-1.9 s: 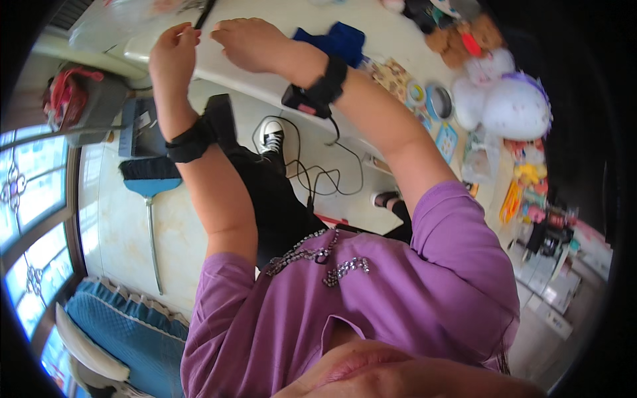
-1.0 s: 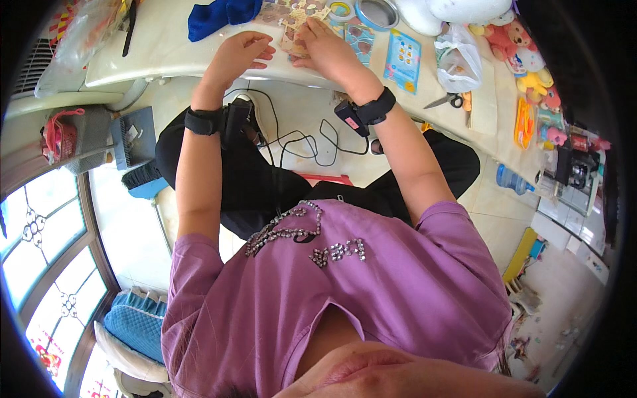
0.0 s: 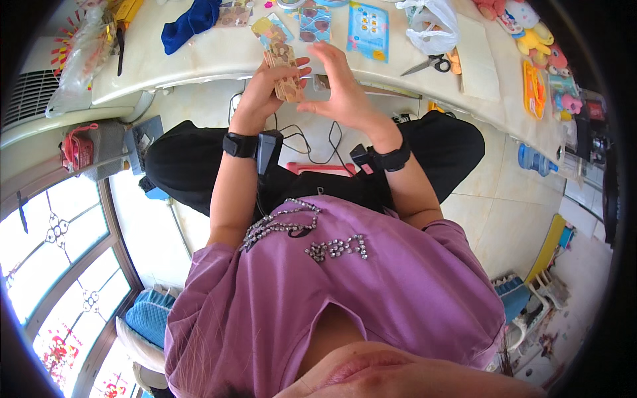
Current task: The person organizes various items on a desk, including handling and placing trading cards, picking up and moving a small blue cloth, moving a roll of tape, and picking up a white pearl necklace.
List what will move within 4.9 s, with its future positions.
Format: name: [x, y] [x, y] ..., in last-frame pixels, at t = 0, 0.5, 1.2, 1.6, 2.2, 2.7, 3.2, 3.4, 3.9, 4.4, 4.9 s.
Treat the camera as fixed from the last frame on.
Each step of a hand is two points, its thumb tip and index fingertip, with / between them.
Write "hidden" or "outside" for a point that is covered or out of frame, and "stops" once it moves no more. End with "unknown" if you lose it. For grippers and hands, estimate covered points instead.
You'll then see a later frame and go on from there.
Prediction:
stack of tan patterned cards: [285, 74] [297, 110] [262, 99] [267, 92] [257, 88] [266, 90] [268, 89] [273, 88] [282, 88] [273, 85] [267, 89]
yellow and blue card: [271, 29] [271, 29] [272, 52] [280, 69] [269, 96] [275, 95] hidden hidden hidden hidden hidden
blue card with brown circles: [315, 23] [315, 23] [315, 23] [315, 23] [312, 28] [295, 61] [277, 92] [275, 86] [285, 87] [262, 69] hidden
pair of pastel cartoon cards: [291, 5] [291, 5] [291, 5] [291, 5] [291, 5] [291, 5] [291, 5] [292, 18] [290, 46] [268, 86] [243, 85]
left hand: [294, 61]/[298, 54] [307, 91]/[317, 83] [257, 78]/[268, 75] [253, 65]/[272, 61] [262, 74]/[267, 66] [266, 67]/[277, 69] [266, 67]/[280, 63] [256, 62]/[283, 56] [267, 62]/[291, 62] [254, 64]/[281, 57] [285, 95]/[286, 79]
right hand: [300, 105]/[311, 48] [293, 126]/[283, 58] [285, 72]/[278, 54] [292, 70]/[286, 71] [305, 48]/[321, 9] [306, 73]/[301, 55] [303, 29]/[304, 8] [309, 19]/[313, 2] [330, 46]/[326, 40] [300, 100]/[295, 91] [287, 113]/[264, 61]

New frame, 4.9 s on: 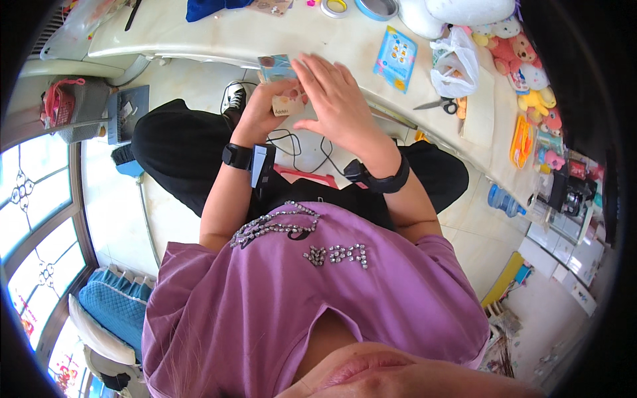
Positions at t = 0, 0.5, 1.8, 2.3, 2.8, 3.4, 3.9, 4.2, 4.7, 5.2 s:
stack of tan patterned cards: [283, 88] [269, 90] [298, 84] [298, 107] [309, 96] outside outside [159, 1] [154, 4] hidden
pair of pastel cartoon cards: [281, 82] [246, 79] hidden hidden hidden hidden hidden hidden hidden hidden
pinkish brown glossy card: [271, 6] [271, 6] [299, 76] [297, 111] [276, 57] outside outside outside [157, 2] hidden
left hand: [299, 99]/[304, 82] [279, 87]/[292, 73] [307, 69]/[321, 72] [313, 90]/[323, 85] [324, 115]/[334, 105] [248, 3]/outside outside outside [161, 2]/outside outside
right hand: [299, 118]/[297, 59] [263, 20]/outside [297, 96]/[316, 68] [310, 129]/[318, 72] [308, 115]/[301, 59] outside outside outside outside unknown

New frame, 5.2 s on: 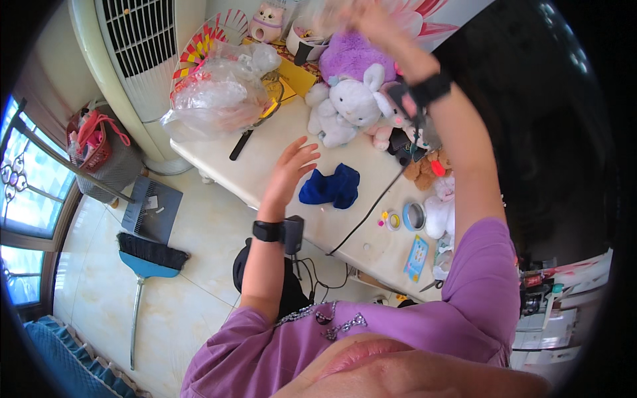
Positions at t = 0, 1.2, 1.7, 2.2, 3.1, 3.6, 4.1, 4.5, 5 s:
dark blue cloth: [330, 187] [330, 187] [330, 187] [330, 187] [420, 260] [363, 240] [361, 234] stops
small pink trinket: [380, 223] [380, 223] [380, 223] [380, 223] [380, 223] [380, 223] [369, 214] [385, 214] [404, 214]
left hand: [308, 149]/[314, 139] [326, 164]/[327, 158] [317, 166]/[319, 159] [301, 160]/[305, 152] [320, 207]/[310, 182] [359, 213]/[366, 196] [357, 206]/[367, 200] [384, 202]/[383, 194] [385, 205]/[387, 195]

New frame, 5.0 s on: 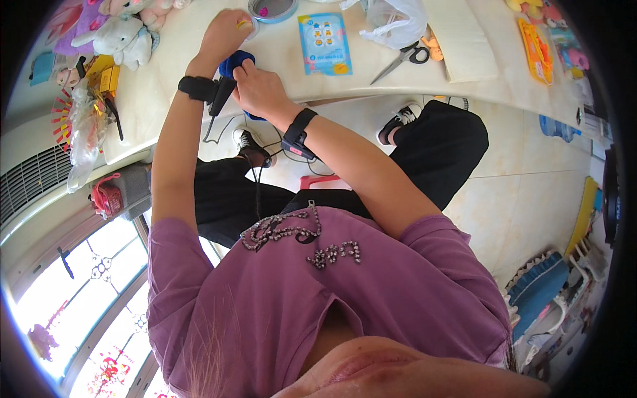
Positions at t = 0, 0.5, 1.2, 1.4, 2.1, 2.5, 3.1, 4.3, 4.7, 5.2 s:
dark blue cloth: [237, 72] [235, 71] [216, 54] [203, 68] stops
white tape roll with yellow core: [246, 25] [211, 26] [181, 96] [201, 106] [526, 160] [528, 135] hidden hidden hidden hidden
white desk drawer: hidden hidden hidden hidden [499, 107] [499, 107] [524, 101] [538, 128] [535, 114] hidden
left hand: [250, 20]/[246, 11] [207, 33]/[206, 29] [181, 108]/[180, 97] [210, 117]/[206, 105] [164, 83]/[162, 71] [165, 84]/[163, 83] [221, 33]/[222, 25] [216, 29]/[214, 19] [209, 45]/[211, 34] [183, 92]/[180, 84]
right hand: [235, 83]/[241, 75] [233, 83]/[240, 75] [203, 59]/[212, 48] [208, 58]/[215, 47] [524, 151]/[523, 143] [531, 133]/[529, 133] [524, 92]/[525, 94] [526, 126]/[518, 132] [538, 108]/[527, 106] [547, 109]/[546, 108]

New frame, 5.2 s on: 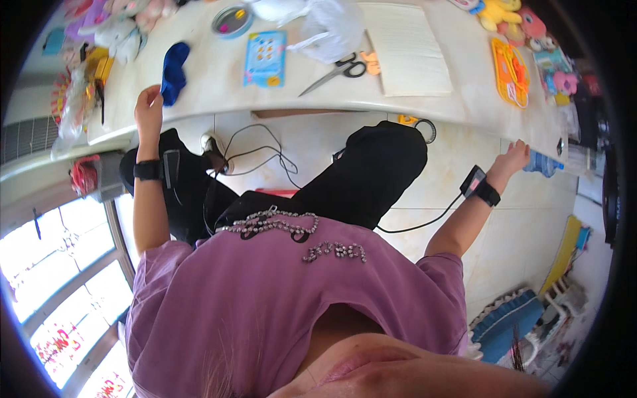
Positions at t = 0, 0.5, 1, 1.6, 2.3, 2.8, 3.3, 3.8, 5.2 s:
dark blue cloth: [174, 73] [189, 61] [226, 59] [335, 81] [309, 55] [273, 59] [301, 47] [268, 52] [258, 21]
light blue cartoon packet: [265, 59] [265, 59] [265, 59] [283, 51] [147, 114] [220, 42] [258, 27] [231, 57] [113, 109]
round blue metal tin: [232, 21] [232, 21] [232, 21] [232, 21] [232, 21] [232, 21] [268, 27] [243, 61] [115, 98]
left hand: [159, 91]/[158, 83] [193, 74]/[181, 64] [213, 82]/[203, 63] [300, 59]/[262, 39] [156, 114]/[159, 106] [218, 23]/[221, 25] [255, 21]/[244, 19] [230, 55]/[219, 50] [116, 102]/[122, 99]
right hand: [521, 136]/[521, 136] [281, 71]/[277, 63] [226, 39]/[227, 41] [336, 57]/[344, 53] [293, 52]/[313, 35] [273, 57]/[275, 37] [293, 36]/[309, 20] [261, 46]/[269, 29] [251, 3]/outside

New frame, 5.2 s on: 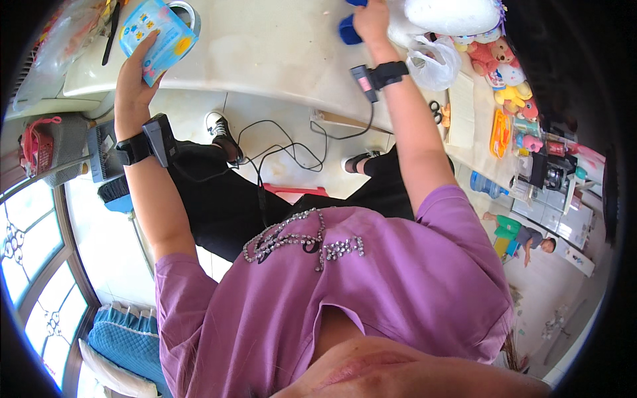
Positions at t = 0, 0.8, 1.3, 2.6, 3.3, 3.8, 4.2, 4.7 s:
dark blue cloth: [352, 22] [285, 9] [370, 53] [308, 3] outside [325, 9] [292, 4] [237, 11]
light blue cartoon packet: [156, 38] [164, 37] [162, 33] [150, 41] [163, 35] [177, 28] [176, 31] [169, 26]
round blue metal tin: [182, 19] [193, 15] hidden [174, 15] [186, 6] [201, 1] [201, 4] [196, 0]
left hand: [155, 31]/[156, 30] [152, 24]/[158, 20] [155, 25]/[157, 20] [145, 27]/[151, 22] [148, 26]/[157, 23] [158, 20]/[167, 18] [159, 17]/[167, 16] [156, 16]/[164, 12]
right hand: [366, 6]/outside outside [371, 33]/[366, 21] outside outside outside outside outside

